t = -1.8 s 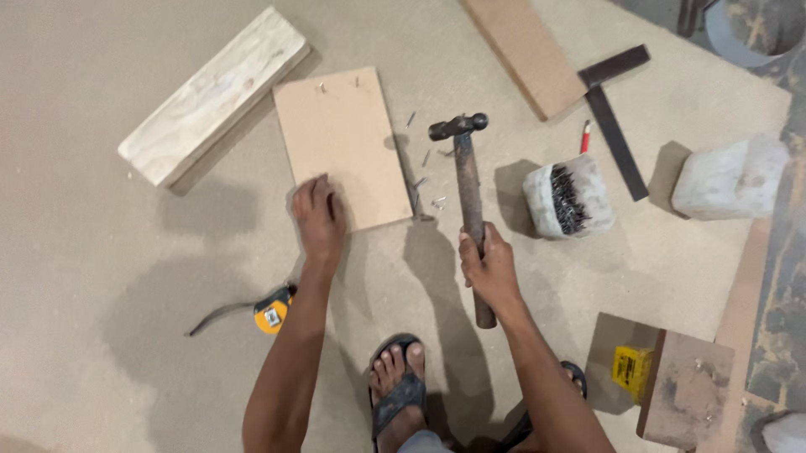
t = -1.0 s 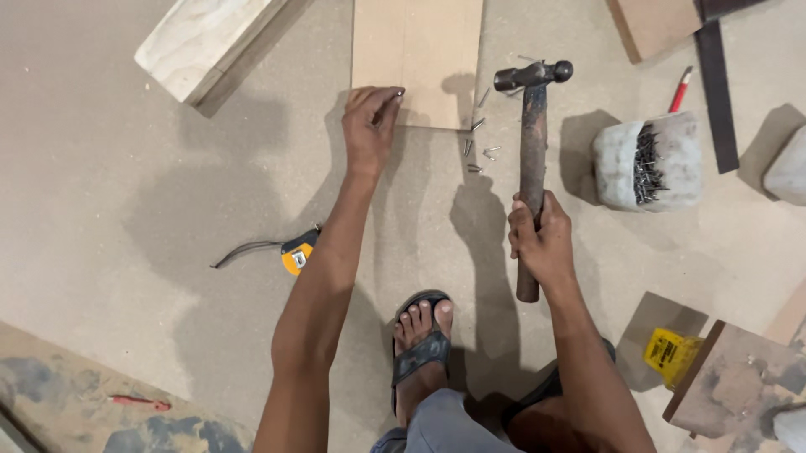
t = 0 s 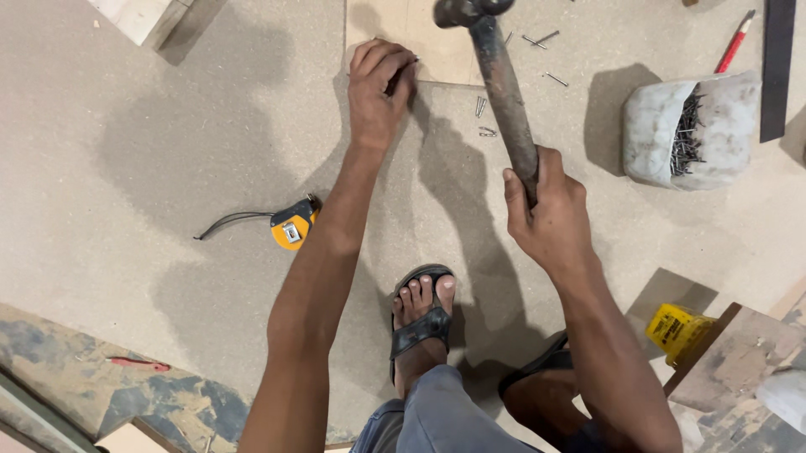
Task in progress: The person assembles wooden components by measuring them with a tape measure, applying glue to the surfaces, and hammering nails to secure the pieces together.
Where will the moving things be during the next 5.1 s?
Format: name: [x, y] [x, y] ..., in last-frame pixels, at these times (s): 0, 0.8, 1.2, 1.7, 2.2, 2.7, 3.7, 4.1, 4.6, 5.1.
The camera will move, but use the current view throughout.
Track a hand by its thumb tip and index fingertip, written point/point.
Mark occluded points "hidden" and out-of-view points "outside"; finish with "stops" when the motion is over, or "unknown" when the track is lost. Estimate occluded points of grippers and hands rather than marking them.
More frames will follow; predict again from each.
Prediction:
ball-peen hammer: [506, 101] [477, 94] [477, 103] [594, 117] [583, 118] [574, 117] [544, 115] [529, 111] [559, 128] [517, 122]
thin rectangular MDF panel: [418, 21] outside [413, 3] [413, 28] [413, 28] [413, 28] [410, 33] [408, 28] stops
small steel nail: hidden hidden hidden hidden [519, 78] [458, 70] [455, 76] stops
left hand: [414, 67]/[410, 56] [410, 68]/[409, 58] [401, 68]/[398, 59] [516, 60]/[522, 46] [503, 91]/[521, 71] [452, 76]/[453, 68] [450, 82]/[448, 72] [447, 77]/[447, 68] [449, 78]/[448, 71] [438, 79]/[442, 70]
right hand: [510, 175]/[526, 161] [487, 163]/[506, 150] [480, 156]/[497, 150] [564, 140]/[566, 152] [558, 142]/[560, 152] [552, 144]/[557, 151] [529, 160]/[538, 161] [522, 173]/[537, 165] [524, 181]/[545, 175] [506, 179]/[527, 172]

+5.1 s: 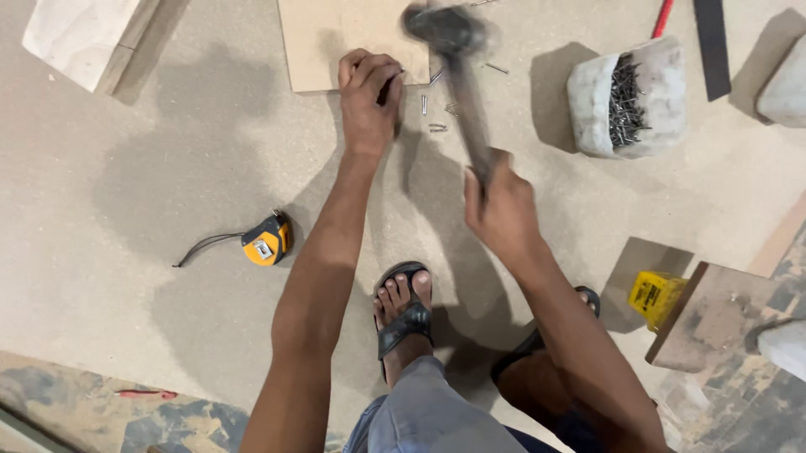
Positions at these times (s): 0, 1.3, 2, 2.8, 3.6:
ball-peen hammer: [470, 120] [497, 151] stops
thin rectangular MDF panel: [353, 28] [340, 31] [319, 19] [328, 13] [355, 34]
small steel nail: hidden [300, 117] [274, 97] [284, 110] [309, 119]
small steel nail: [403, 73] [361, 135] [331, 112] [346, 118] [360, 139]
left hand: [394, 79]/[396, 70] [326, 150]/[281, 108] [305, 119]/[256, 71] [202, 237]/[194, 209] [339, 158]/[321, 144]
right hand: [469, 176]/[489, 165] [272, 376]/[220, 361] outside/[169, 452] [461, 66]/[456, 25] outside

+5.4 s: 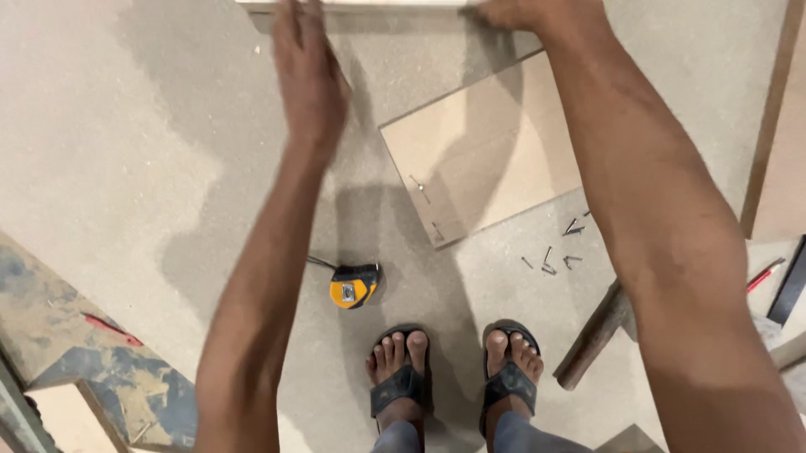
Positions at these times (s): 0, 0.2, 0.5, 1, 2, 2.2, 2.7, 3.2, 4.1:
pale thick wooden block: [371, 4] [394, 38] [429, 90] [544, 163] [430, 179] stops
yellow glue tub: outside outside outside outside [358, 217] [294, 153] [304, 69] [366, 67] [335, 54]
stained brown wooden lid board: outside outside outside outside [467, 192] [289, 111] [581, 8] [667, 23] [667, 23]
left hand: [310, 50]/outside [367, 105]/[360, 77] [421, 157]/[403, 120] [493, 173]/[512, 127] [461, 181]/[422, 109] [373, 156]/[294, 99] [339, 89]/[278, 43] [365, 89]/[319, 32] [375, 69]/[283, 31]

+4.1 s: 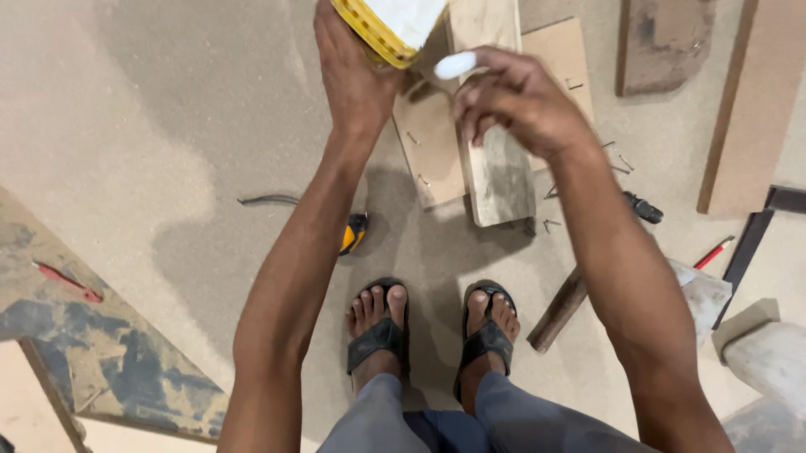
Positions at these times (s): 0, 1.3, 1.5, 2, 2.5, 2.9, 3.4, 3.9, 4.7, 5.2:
yellow glue tub: [390, 19] [310, 63] [307, 59] [319, 61] [365, 70] [444, 96] [435, 64] [351, 66] [368, 67] [382, 80]
left hand: [409, 48]/outside [349, 83]/[271, 60] [345, 83]/[270, 57] [357, 90]/[295, 54] [399, 92]/[340, 45] [422, 114]/[412, 61] [438, 101]/[394, 37] [382, 103]/[317, 59] [398, 100]/[339, 52] [415, 104]/[351, 55]

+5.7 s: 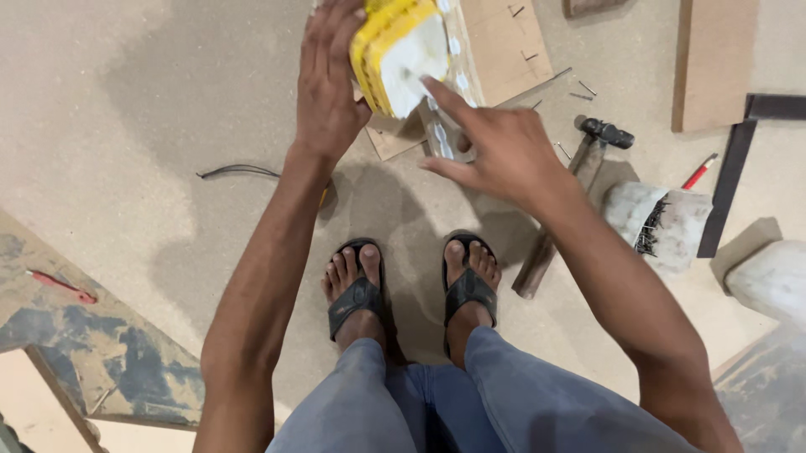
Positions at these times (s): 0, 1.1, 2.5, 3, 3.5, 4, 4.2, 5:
pale thick wooden block: [456, 60] [456, 60] [456, 60] [456, 60] [456, 60] [416, 59] [393, 55] [373, 45]
yellow glue tub: [402, 55] [314, 12] [309, 42] [269, 43] [255, 41] stops
left hand: [396, 74]/[357, 19] [361, 67]/[285, 19] [353, 59]/[277, 24] [319, 78]/[250, 57] [321, 102]/[243, 87] [377, 162]/[403, 163] [333, 150]/[381, 146] [310, 129]/[351, 115]
right hand: [435, 169]/[440, 91] [427, 7]/outside [495, 145]/[488, 93] [472, 36]/outside [504, 6]/outside [476, 153]/[480, 89] [474, 102]/[446, 40] [485, 12]/outside

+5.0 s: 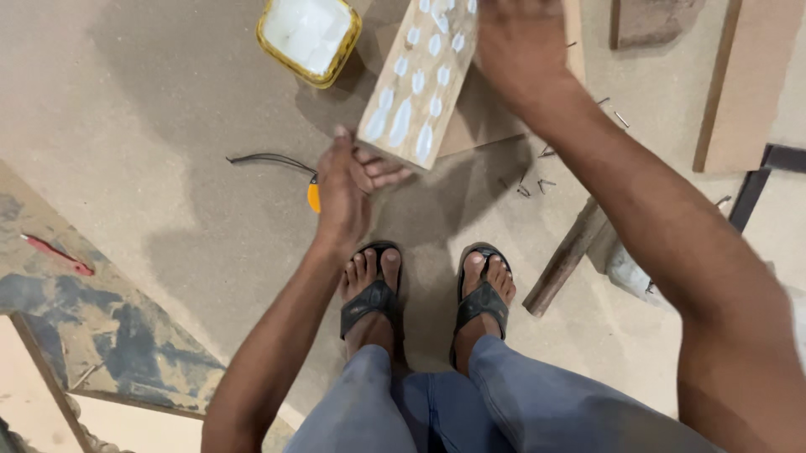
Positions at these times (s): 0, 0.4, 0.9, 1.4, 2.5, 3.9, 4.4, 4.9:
pale thick wooden block: [426, 57] [430, 31] [410, 21] [419, 12] [411, 16] [408, 10] [403, 18] [404, 23]
left hand: [340, 127]/[378, 120] [346, 93]/[352, 56] [337, 74]/[339, 40] [339, 84]/[338, 50] [340, 77]/[339, 43] [337, 71]/[341, 38] [339, 72]/[342, 39] [338, 78]/[342, 46]
right hand: [513, 42]/[511, 19] [502, 53]/outside [530, 77]/[473, 31] outside outside outside [515, 3]/outside [489, 16]/outside

